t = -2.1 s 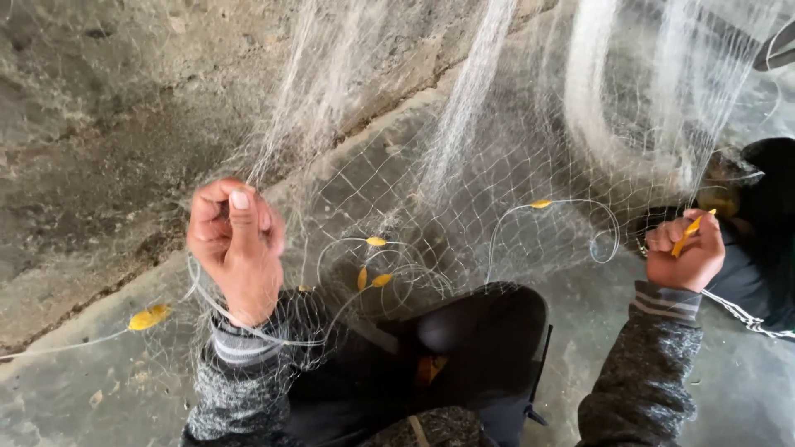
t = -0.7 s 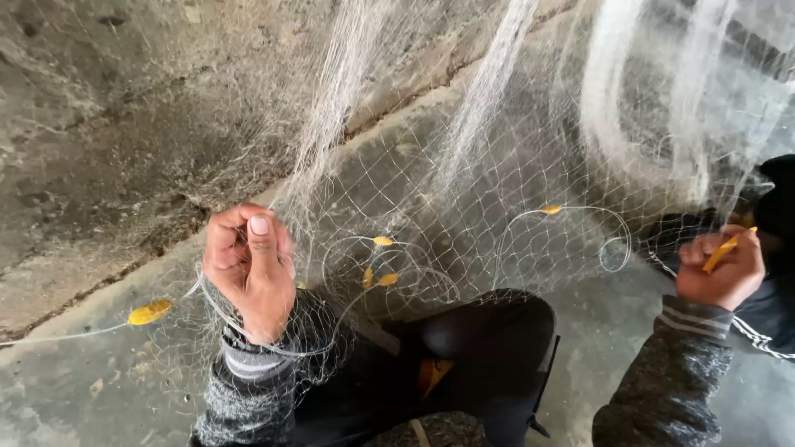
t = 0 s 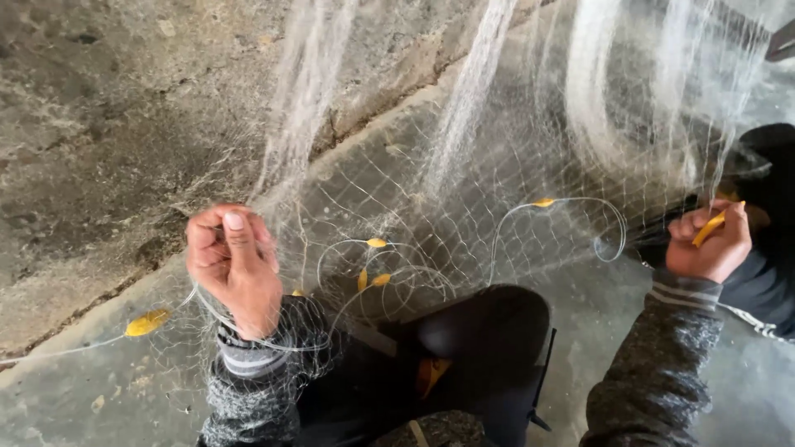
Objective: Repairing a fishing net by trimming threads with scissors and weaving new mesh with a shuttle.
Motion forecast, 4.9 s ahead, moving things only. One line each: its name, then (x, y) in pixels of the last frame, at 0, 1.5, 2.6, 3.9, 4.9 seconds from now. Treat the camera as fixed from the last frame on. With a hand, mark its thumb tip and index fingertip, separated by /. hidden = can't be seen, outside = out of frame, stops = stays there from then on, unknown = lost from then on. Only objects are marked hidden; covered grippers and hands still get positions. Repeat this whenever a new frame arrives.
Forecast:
yellow netting shuttle: (712, 226) (687, 245) (514, 294) (540, 276) (591, 274)
white fishing net with yellow floats: (404, 186) (438, 225) (410, 238) (393, 232) (379, 233)
left hand: (231, 215)/(243, 216) (275, 287)/(284, 282) (230, 265)/(243, 270) (198, 283)/(207, 279) (178, 289)/(187, 287)
right hand: (738, 205)/(715, 207) (713, 228)/(696, 218) (521, 274)/(492, 281) (551, 250)/(529, 259) (607, 247)/(585, 253)

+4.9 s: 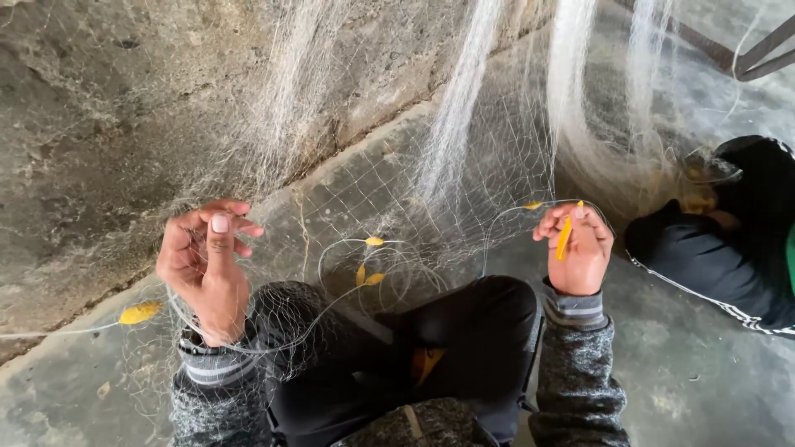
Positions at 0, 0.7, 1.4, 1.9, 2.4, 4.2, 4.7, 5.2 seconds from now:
yellow netting shuttle: (565, 233) (571, 234) (569, 229) (571, 225) (605, 241) hidden hidden outside
white fishing net with yellow floats: (379, 186) (390, 184) (385, 184) (384, 186) (373, 185) (366, 183) (378, 186) (405, 174)
left hand: (215, 216)/(222, 218) (234, 210)/(218, 216) (190, 229)/(187, 220) (195, 235)/(193, 226) (187, 238)/(188, 227) (322, 201)/(328, 203) (335, 150)/(345, 137) (332, 226)/(453, 166)
right hand: (577, 209)/(559, 215) (579, 209)/(561, 220) (578, 204)/(557, 214) (583, 201)/(562, 210) (620, 225)/(604, 223) unknown

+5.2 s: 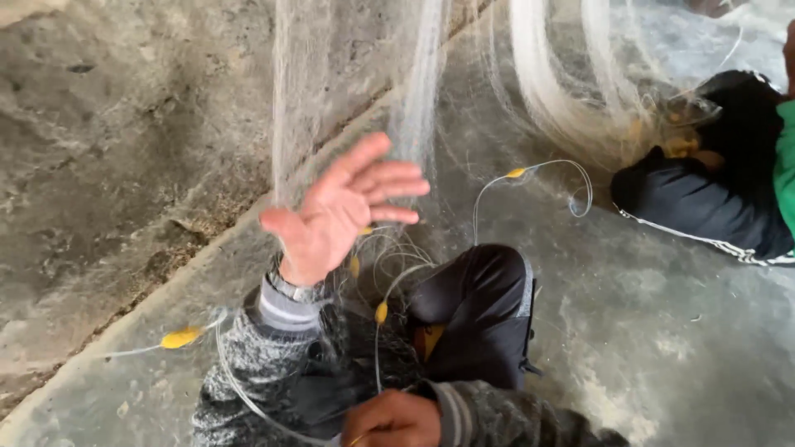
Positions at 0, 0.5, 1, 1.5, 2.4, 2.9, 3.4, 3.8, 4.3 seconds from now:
yellow netting shuttle: (356, 441) (486, 280) (379, 211) (386, 199) (396, 199) (433, 191) (428, 251) (424, 299) (420, 357)
white fishing net with yellow floats: (348, 161) (338, 164) (319, 147) (303, 141) (300, 147) (285, 145) (305, 139) (296, 135) (290, 142)
left hand: (264, 220)/(384, 144) (275, 236)/(394, 172) (254, 240)/(355, 153) (232, 197)/(271, 155) (208, 187)/(278, 193) (175, 246)/(293, 199) (189, 189)/(283, 164) (182, 195)/(278, 164) (170, 210)/(272, 177)
right hand: (356, 441)/outside (490, 264)/(466, 256) (346, 208)/(334, 208) (356, 188)/(346, 190) (368, 185)/(355, 189) (419, 191)/(399, 188) (471, 342)/(456, 333) (446, 396)/(433, 391) (457, 348)/(452, 337)

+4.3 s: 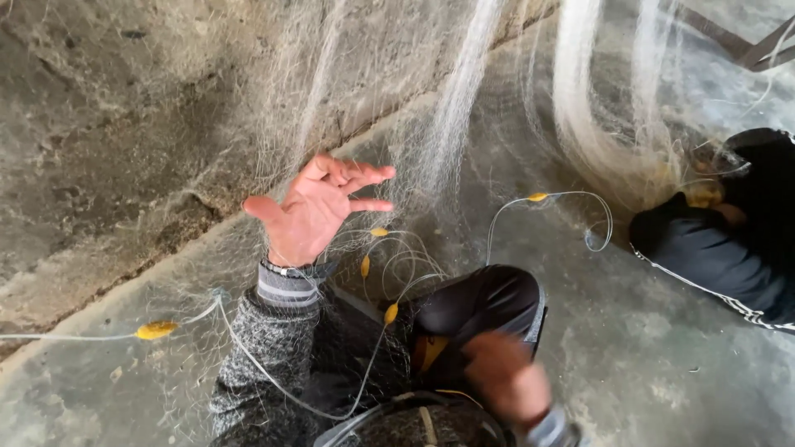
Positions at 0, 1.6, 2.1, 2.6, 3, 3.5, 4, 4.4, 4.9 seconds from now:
black-handled scissors: hidden hidden (560, 249) (427, 191) (426, 191) (427, 191) (437, 191) (443, 192) (567, 320)
left hand: (245, 206)/(345, 186) (274, 214)/(366, 190) (288, 216)/(381, 198) (287, 221)/(381, 203) (287, 224)/(382, 205) (287, 224)/(383, 207) (289, 223)/(386, 209) (284, 221)/(380, 205) (273, 209)/(371, 181)
right hand: (472, 369)/(468, 357) (529, 384)/(534, 372) (532, 287)/(553, 246) (431, 232)/(429, 194) (432, 228)/(428, 194) (437, 226)/(428, 193) (441, 225)/(430, 193) (448, 230)/(441, 195) (550, 326)/(573, 315)

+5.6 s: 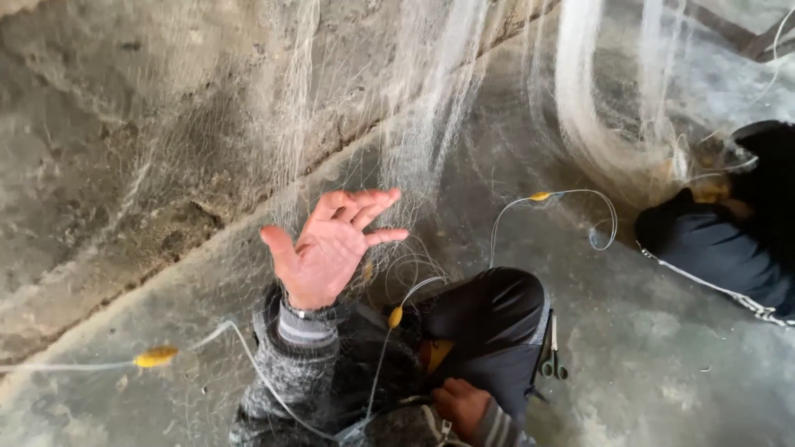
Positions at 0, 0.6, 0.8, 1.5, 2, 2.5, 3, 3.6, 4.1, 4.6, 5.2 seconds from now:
yellow netting shuttle: (472, 335) (482, 285) (486, 265) (401, 172) (417, 185) (430, 192) (431, 191) (436, 199) (457, 199) (409, 212) (400, 201)
white fishing net with yellow floats: (363, 164) (347, 176) (352, 177) (345, 174) (354, 170) (368, 167) (362, 167) (367, 165) (365, 173) (359, 172) (351, 180)
left hand: (263, 232)/(359, 197) (258, 249)/(349, 203) (265, 256)/(353, 195) (243, 244)/(347, 211) (253, 215)/(311, 213) (289, 218)/(332, 223) (309, 248)/(326, 236) (285, 252)/(343, 249) (243, 275)/(371, 263) (297, 254)/(361, 202) (357, 242)/(366, 233)
right hand: (440, 401)/(441, 400) (494, 359)/(481, 345) (489, 273)/(476, 271) (404, 167)/(385, 172) (420, 182)/(401, 184) (429, 190)/(417, 197) (430, 185)/(420, 193) (436, 193)/(420, 203) (465, 189)/(436, 195) (409, 212)/(393, 200) (415, 204)/(403, 192)

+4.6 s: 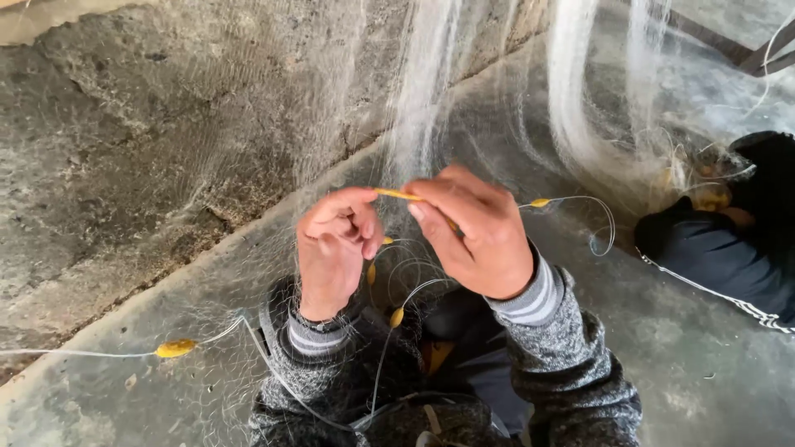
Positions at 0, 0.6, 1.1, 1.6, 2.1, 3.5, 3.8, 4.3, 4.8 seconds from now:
yellow netting shuttle: (416, 201) (408, 192) (433, 185) (384, 213) (455, 216) (615, 227) (488, 202) (405, 156) (390, 168)
left hand: (311, 241)/(370, 197) (368, 230)/(375, 223) (347, 225)/(364, 211) (338, 219)/(370, 213) (343, 210)/(350, 210) (324, 207)/(333, 209) (326, 203)/(335, 200) (317, 207)/(327, 207) (320, 210)/(330, 210)
right hand: (416, 201)/(401, 190) (421, 196)/(411, 184) (438, 187)/(428, 177) (409, 219)/(394, 208) (461, 219)/(450, 209) (621, 219)/(607, 214) (480, 206)/(475, 195) (409, 156)/(392, 150) (396, 164)/(382, 162)

